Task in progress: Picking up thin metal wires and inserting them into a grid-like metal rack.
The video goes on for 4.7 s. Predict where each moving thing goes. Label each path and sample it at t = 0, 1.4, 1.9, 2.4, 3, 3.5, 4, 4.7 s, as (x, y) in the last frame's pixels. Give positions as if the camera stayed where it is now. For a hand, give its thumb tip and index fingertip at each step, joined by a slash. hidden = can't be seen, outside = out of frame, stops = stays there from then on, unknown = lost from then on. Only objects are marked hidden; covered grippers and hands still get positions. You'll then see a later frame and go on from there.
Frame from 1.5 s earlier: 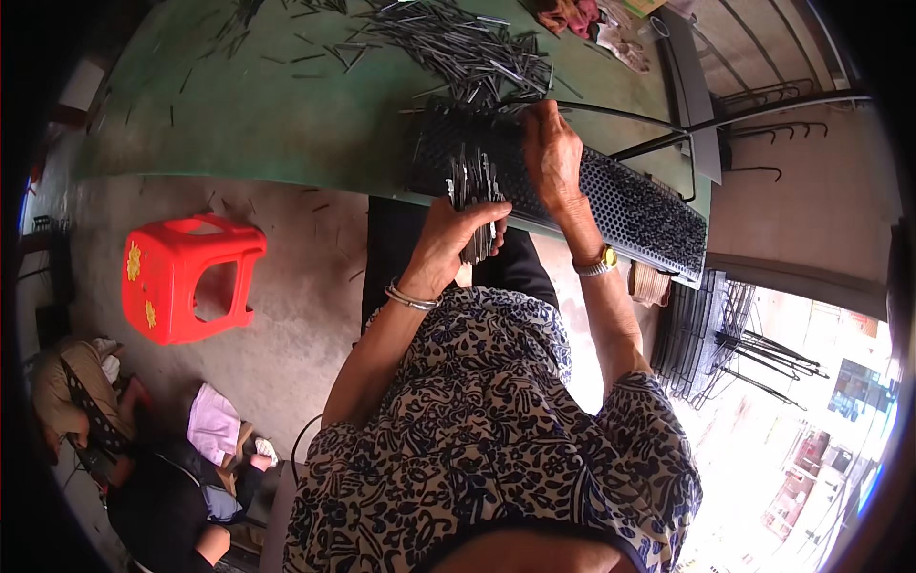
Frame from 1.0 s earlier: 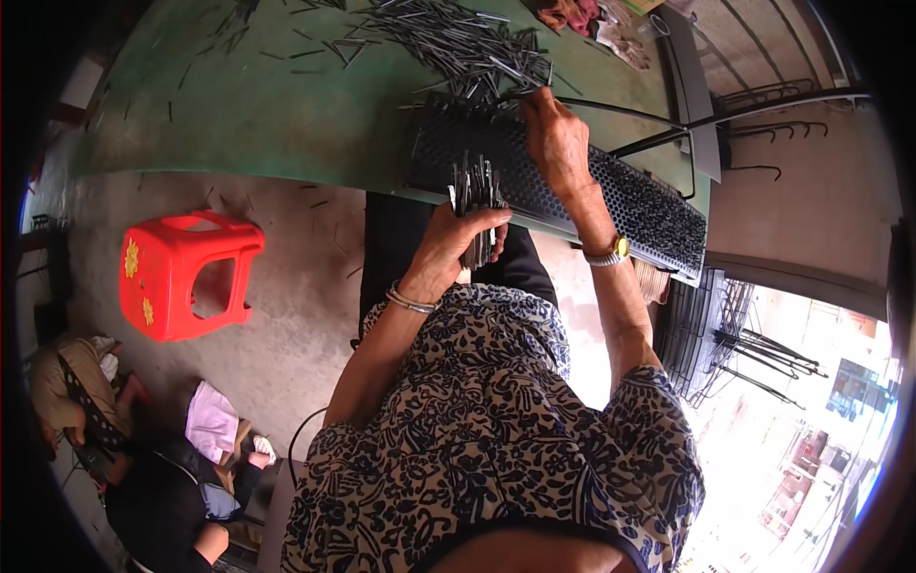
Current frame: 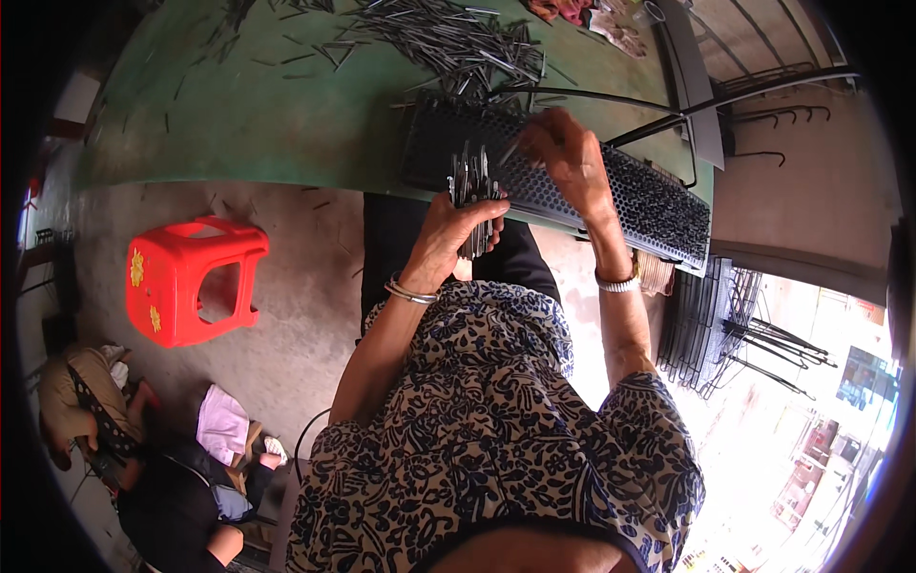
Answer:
bundle of thin metal wires: (472, 199) (490, 205) (489, 204) (467, 208) (435, 192) (445, 191) (442, 188) (451, 195)
left hand: (506, 203)/(504, 202) (521, 208)/(520, 203) (521, 208)/(521, 205) (499, 207)/(499, 205) (465, 188)/(466, 186) (474, 189)/(473, 188) (473, 187)/(474, 187) (479, 195)/(476, 195)
right hand: (532, 132)/(530, 127) (536, 107)/(537, 104) (525, 158)/(524, 152) (512, 99)/(519, 97) (440, 96)/(444, 90) (444, 136)/(442, 134) (462, 94)/(468, 85) (448, 149)/(445, 144)

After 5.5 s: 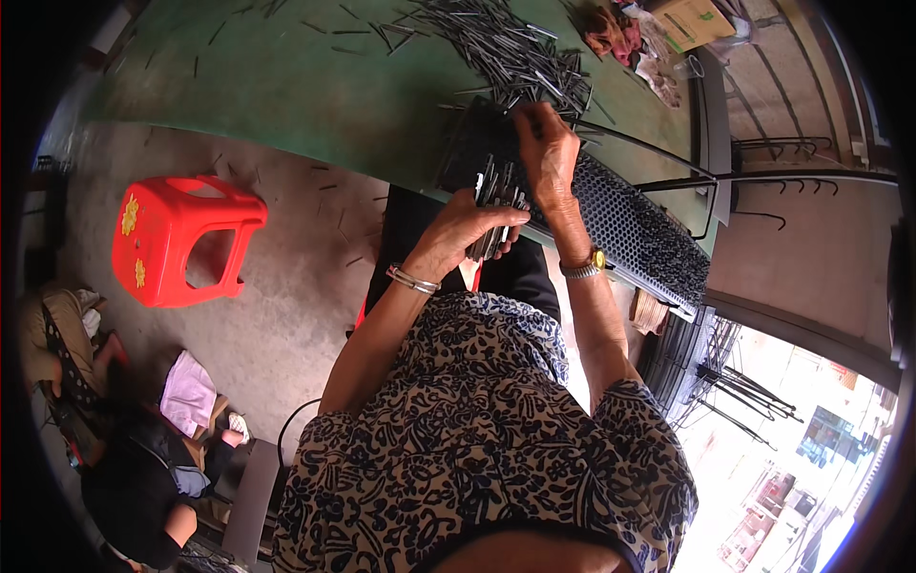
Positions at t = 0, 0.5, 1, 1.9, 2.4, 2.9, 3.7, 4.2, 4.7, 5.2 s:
left hand: (525, 215)/(518, 219) (527, 225)/(517, 225) (531, 223)/(521, 226) (537, 222)/(529, 228) (533, 222)/(528, 222) (535, 217)/(534, 219) (514, 193)/(524, 192) (516, 195)/(519, 196) (528, 202)/(530, 200) (526, 201)/(525, 202)
right hand: (516, 114)/(522, 107) (504, 169)/(503, 161) (525, 117)/(531, 113) (550, 117)/(554, 114) (527, 153)/(527, 147) (558, 128)/(558, 124) (540, 133)/(541, 121) (535, 133)/(537, 121) (531, 188)/(525, 189) (538, 182)/(533, 184)

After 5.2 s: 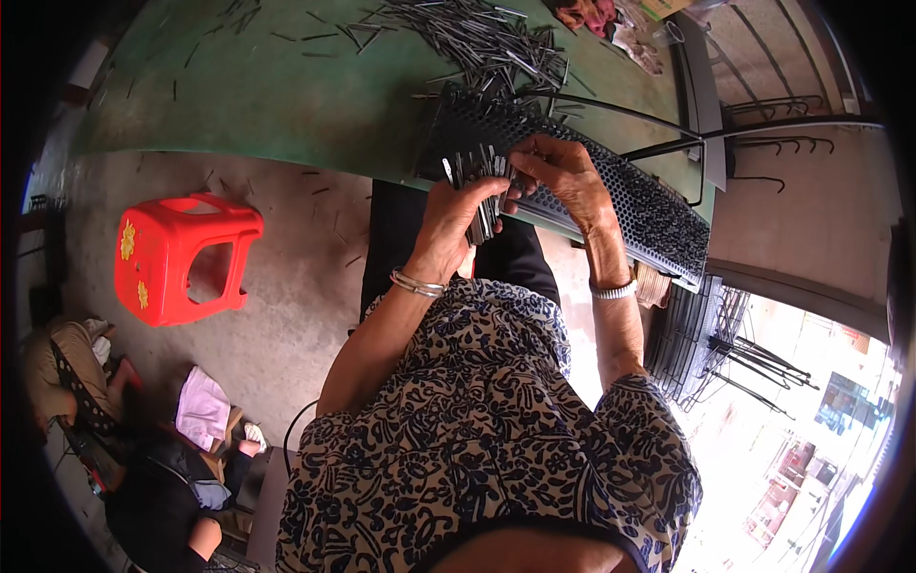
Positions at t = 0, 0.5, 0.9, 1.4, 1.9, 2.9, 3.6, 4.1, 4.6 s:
right hand: (516, 159)/(511, 162) (543, 128)/(537, 132) (542, 110)/(544, 108) (541, 110)/(544, 109) (541, 113)/(544, 112) (514, 179)/(509, 182) (522, 175)/(517, 179) stops

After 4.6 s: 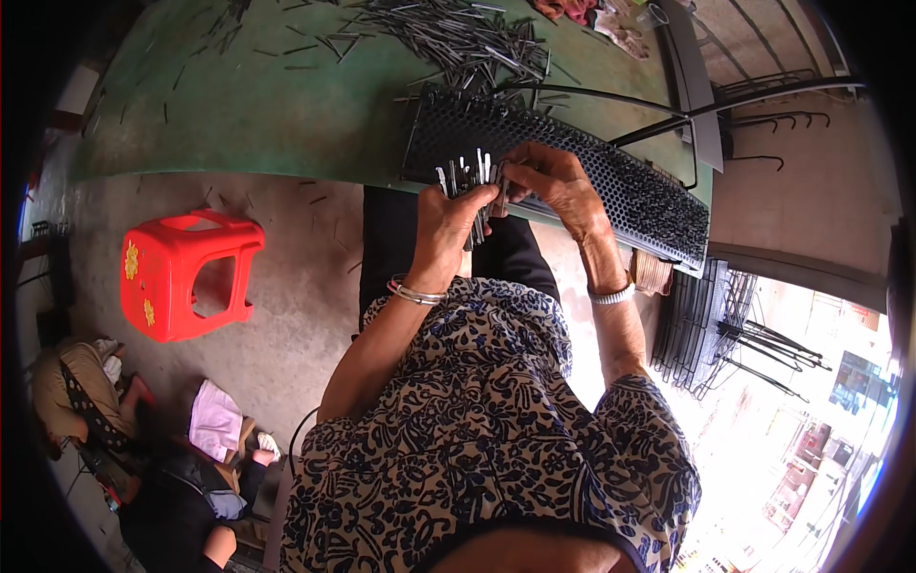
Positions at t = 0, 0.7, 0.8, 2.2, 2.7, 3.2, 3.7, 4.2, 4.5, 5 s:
bundle of thin metal wires: (471, 196) (481, 208) (479, 208) (493, 207) (496, 205) (504, 207) (506, 210) (511, 208) (508, 208) (503, 199)
left hand: (493, 185)/(498, 189) (503, 188)/(505, 187) (503, 189)/(504, 188) (520, 191)/(518, 199) (524, 189)/(521, 194) (535, 197)/(530, 207) (538, 199)/(533, 205) (537, 195)/(538, 197) (534, 192)/(533, 196) (528, 180)/(528, 181)
right hand: (509, 170)/(506, 168) (540, 112)/(541, 108) (534, 114)/(536, 108) (544, 119)/(549, 115) (546, 161)/(543, 158) (541, 124)/(548, 118) (564, 136)/(564, 137) (555, 117)/(559, 116) (547, 140)/(549, 130) (555, 161)/(554, 159)

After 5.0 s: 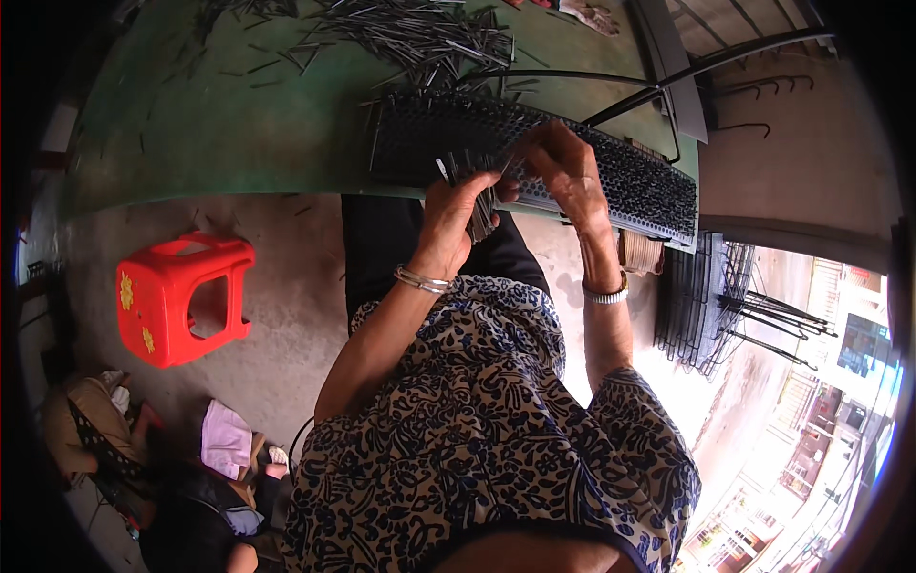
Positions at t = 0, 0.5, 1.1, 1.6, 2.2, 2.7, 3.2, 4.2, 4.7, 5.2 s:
bundle of thin metal wires: (474, 193) (482, 198) (482, 204) (486, 204) (487, 203) (492, 203) (490, 204) (496, 201) (488, 206) (452, 198)
left hand: (497, 172)/(498, 173) (506, 179)/(505, 181) (506, 186)/(505, 186) (510, 186)/(509, 186) (510, 182)/(511, 182) (515, 184)/(513, 183) (513, 184)/(513, 184) (522, 183)/(520, 180) (515, 190)/(515, 185) (472, 176)/(475, 176)
right hand: (523, 148)/(523, 147) (543, 109)/(548, 106) (533, 111)/(536, 106) (530, 118)/(530, 110) (559, 130)/(561, 127) (546, 112)/(549, 110) (529, 146)/(533, 147) (549, 121)/(551, 118) (517, 179)/(516, 183) (487, 157)/(486, 160)

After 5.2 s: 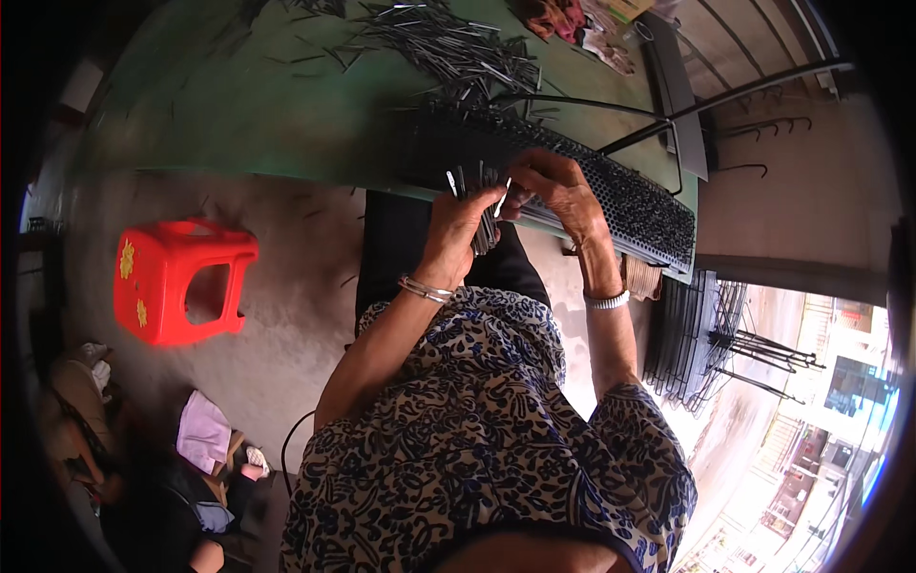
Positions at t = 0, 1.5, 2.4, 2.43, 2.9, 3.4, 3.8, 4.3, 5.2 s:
bundle of thin metal wires: (478, 205) (431, 207) (411, 212) (412, 211) (418, 207) (423, 198) (429, 196) stops
left hand: (500, 186)/(500, 187) (448, 178)/(449, 185) (422, 182)/(426, 186) (423, 181)/(427, 185) (432, 178)/(430, 183) (439, 167)/(441, 173) (446, 170)/(445, 172) (441, 170)/(442, 173) (447, 167)/(450, 166)
right hand: (516, 170)/(512, 173) (448, 102)/(444, 95) (450, 94)/(445, 90) (450, 96)/(445, 90) (442, 100)/(444, 92) (448, 109)/(448, 98) (447, 106)/(451, 97) (449, 106)/(449, 100) (458, 158)/(455, 161)

